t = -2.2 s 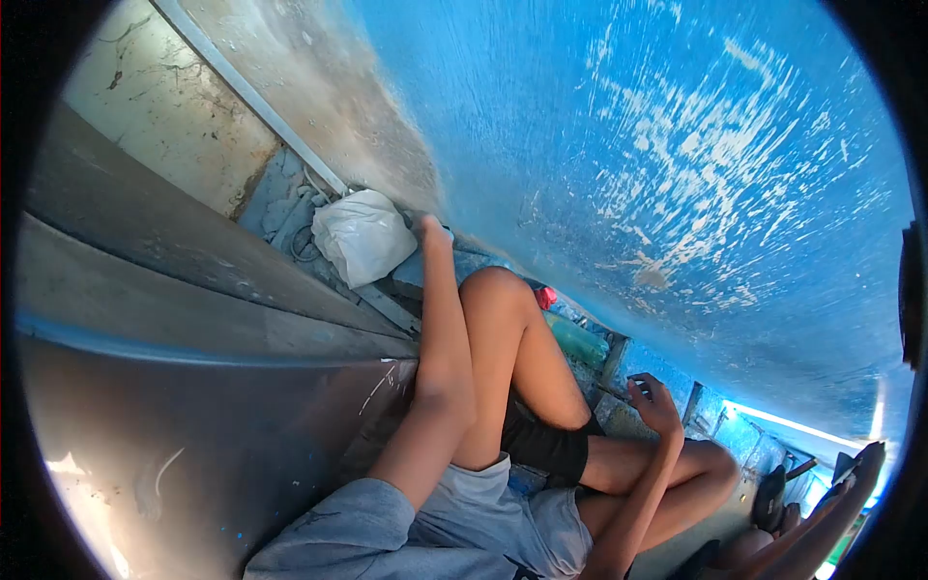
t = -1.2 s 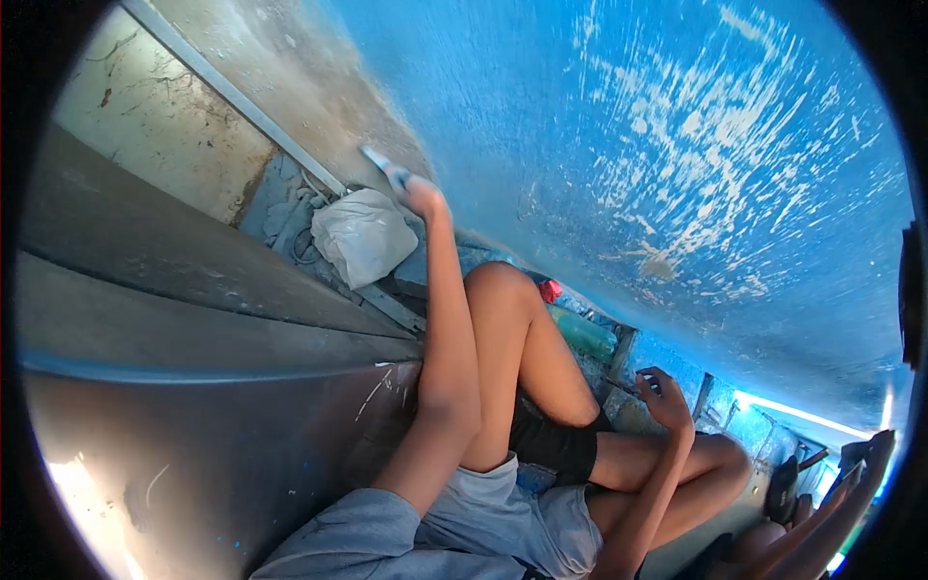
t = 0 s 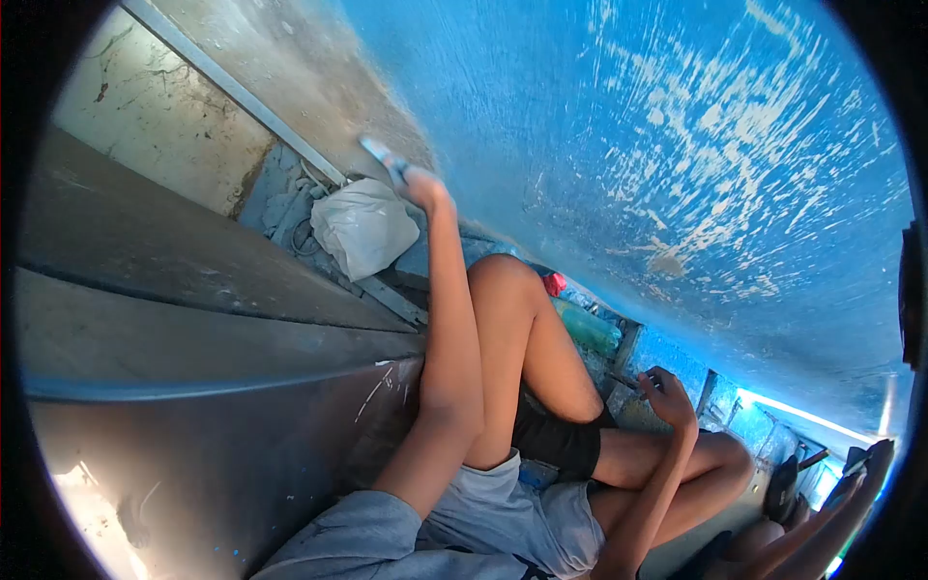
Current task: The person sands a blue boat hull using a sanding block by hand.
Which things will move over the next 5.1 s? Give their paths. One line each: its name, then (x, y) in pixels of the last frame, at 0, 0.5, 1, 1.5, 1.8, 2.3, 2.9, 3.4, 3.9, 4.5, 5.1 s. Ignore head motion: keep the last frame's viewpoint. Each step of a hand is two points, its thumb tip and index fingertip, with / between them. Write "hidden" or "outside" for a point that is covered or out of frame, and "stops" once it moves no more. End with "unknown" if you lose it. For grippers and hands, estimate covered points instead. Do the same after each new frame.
blue paint-stained scraper: (386, 158) (390, 166) (414, 207) (388, 164) (412, 209) (405, 185) (386, 138) (391, 162) (406, 182) (397, 173) (385, 143)
left hand: (399, 171)/(396, 169) (407, 174)/(404, 173) (406, 188)/(415, 185) (400, 165)/(407, 165) (416, 190)/(423, 189) (406, 176)/(419, 176) (397, 151)/(400, 153) (405, 159)/(411, 163) (411, 173)/(418, 176) (407, 169)/(413, 167) (404, 149)/(397, 147)

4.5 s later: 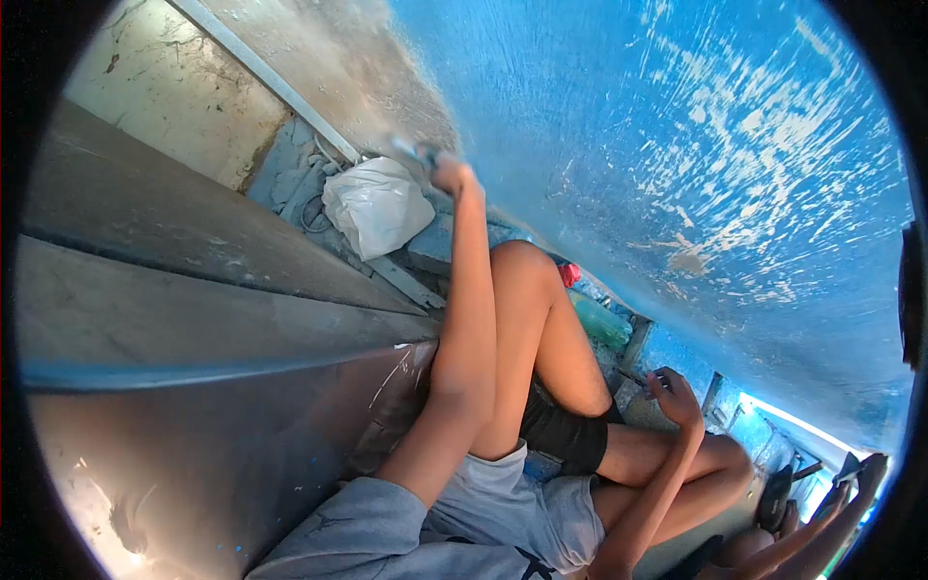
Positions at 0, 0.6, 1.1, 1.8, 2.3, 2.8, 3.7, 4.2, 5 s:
blue paint-stained scraper: (416, 152) (407, 121) (412, 149) (395, 141) (402, 143) (419, 183) (400, 140) (393, 124) (416, 148)
left hand: (427, 149)/(432, 148) (427, 128)/(418, 126) (425, 145)/(427, 146) (415, 148)/(417, 152) (416, 145)/(418, 145) (423, 159)/(430, 164) (423, 143)/(417, 142) (411, 137)/(414, 136) (430, 146)/(436, 148)

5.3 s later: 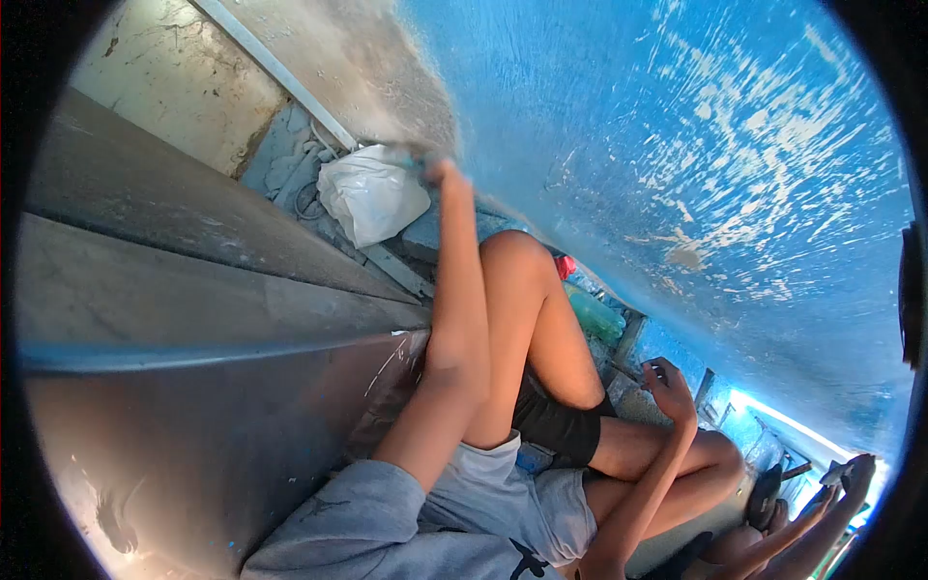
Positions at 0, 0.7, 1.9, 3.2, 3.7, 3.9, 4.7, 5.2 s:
blue paint-stained scraper: (412, 158) (407, 108) (407, 95) (395, 92) (398, 89) (413, 93) (414, 72) (405, 74)
left hand: (424, 147)/(435, 150) (439, 123)/(430, 122) (432, 109)/(429, 103) (407, 103)/(416, 94) (417, 102)/(417, 94) (430, 108)/(429, 104) (434, 88)/(427, 82) (431, 102)/(421, 91)

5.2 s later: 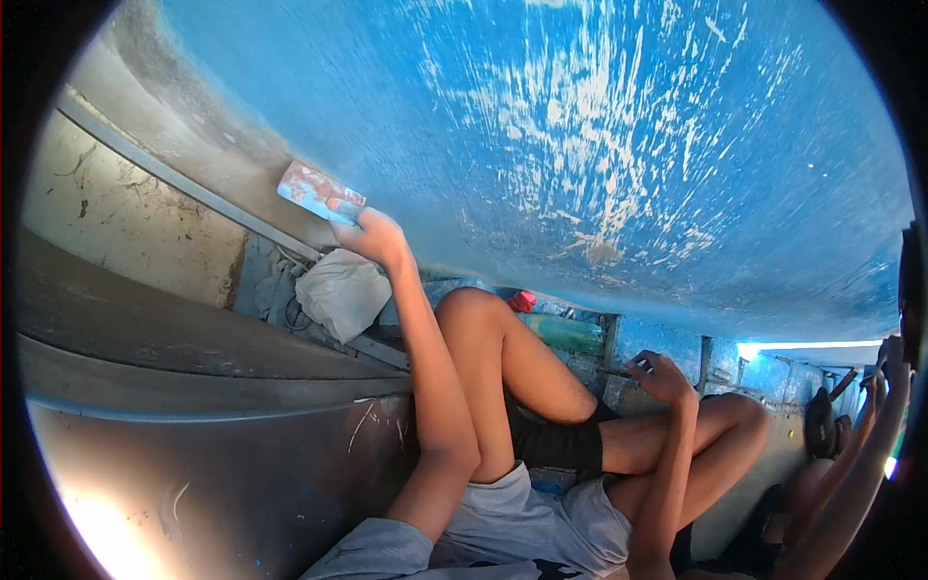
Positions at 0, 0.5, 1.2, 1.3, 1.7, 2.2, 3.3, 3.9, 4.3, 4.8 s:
blue paint-stained scraper: (320, 194) (331, 197) (324, 207) (325, 196) (328, 202) (332, 201) (340, 220) (299, 182) (320, 195) (358, 209)
left hand: (346, 211)/(339, 202) (348, 207)/(343, 202) (340, 214)/(347, 207) (341, 208)/(344, 201) (344, 212)/(353, 205) (361, 211)/(354, 204) (352, 215)/(345, 211) (327, 197)/(327, 191) (336, 198)/(332, 192) (368, 208)/(361, 204)

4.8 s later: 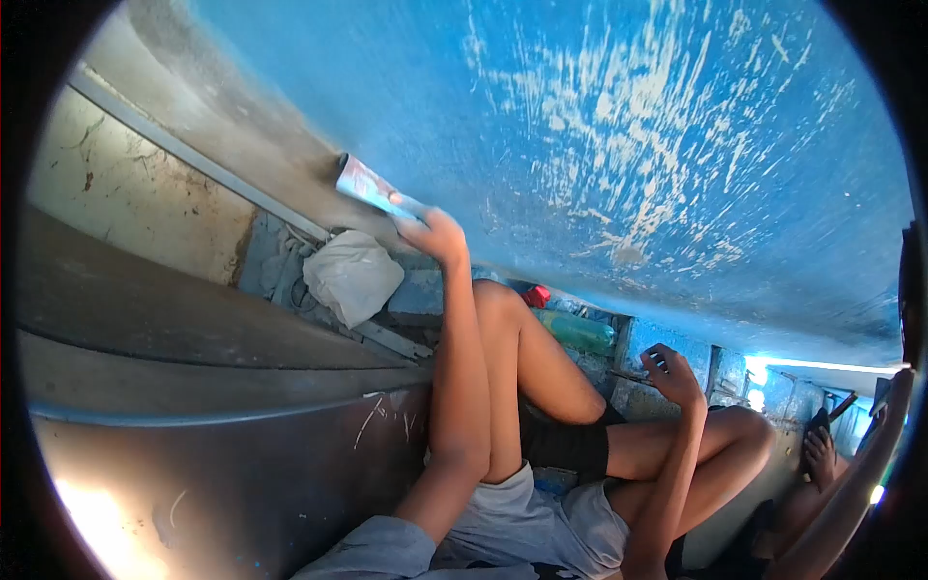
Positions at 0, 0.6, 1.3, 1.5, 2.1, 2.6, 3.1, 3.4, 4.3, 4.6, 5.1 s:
blue paint-stained scraper: (376, 191) (326, 160) (330, 168) (346, 183) (316, 154) (333, 163) (356, 181) (295, 133) (297, 125) (329, 192) (333, 194)
left hand: (386, 191)/(378, 186) (349, 169)/(342, 164) (347, 180)/(349, 175) (354, 189)/(359, 184) (338, 177)/(350, 165) (355, 173)/(358, 164) (366, 185)/(363, 176) (313, 150)/(322, 145) (318, 143)/(327, 136) (341, 187)/(351, 186) (347, 187)/(351, 189)

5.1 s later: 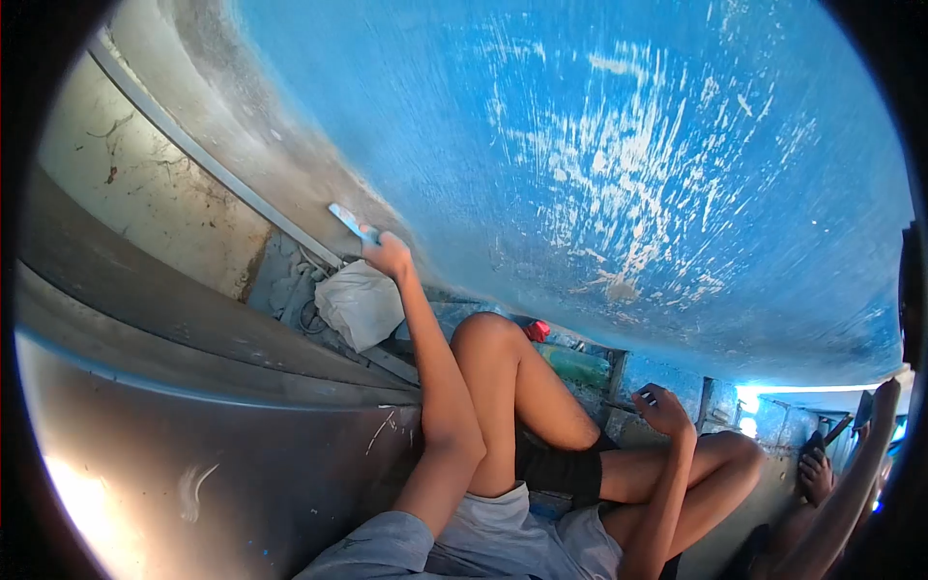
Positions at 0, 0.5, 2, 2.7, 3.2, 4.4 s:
blue paint-stained scraper: (354, 223) (359, 230) (353, 202) (383, 241) (370, 221) (350, 158)
left hand: (368, 218)/(369, 220) (375, 226)/(378, 227) (379, 217)/(378, 219) (402, 236)/(390, 233) (398, 238)/(382, 229) (358, 170)/(349, 169)

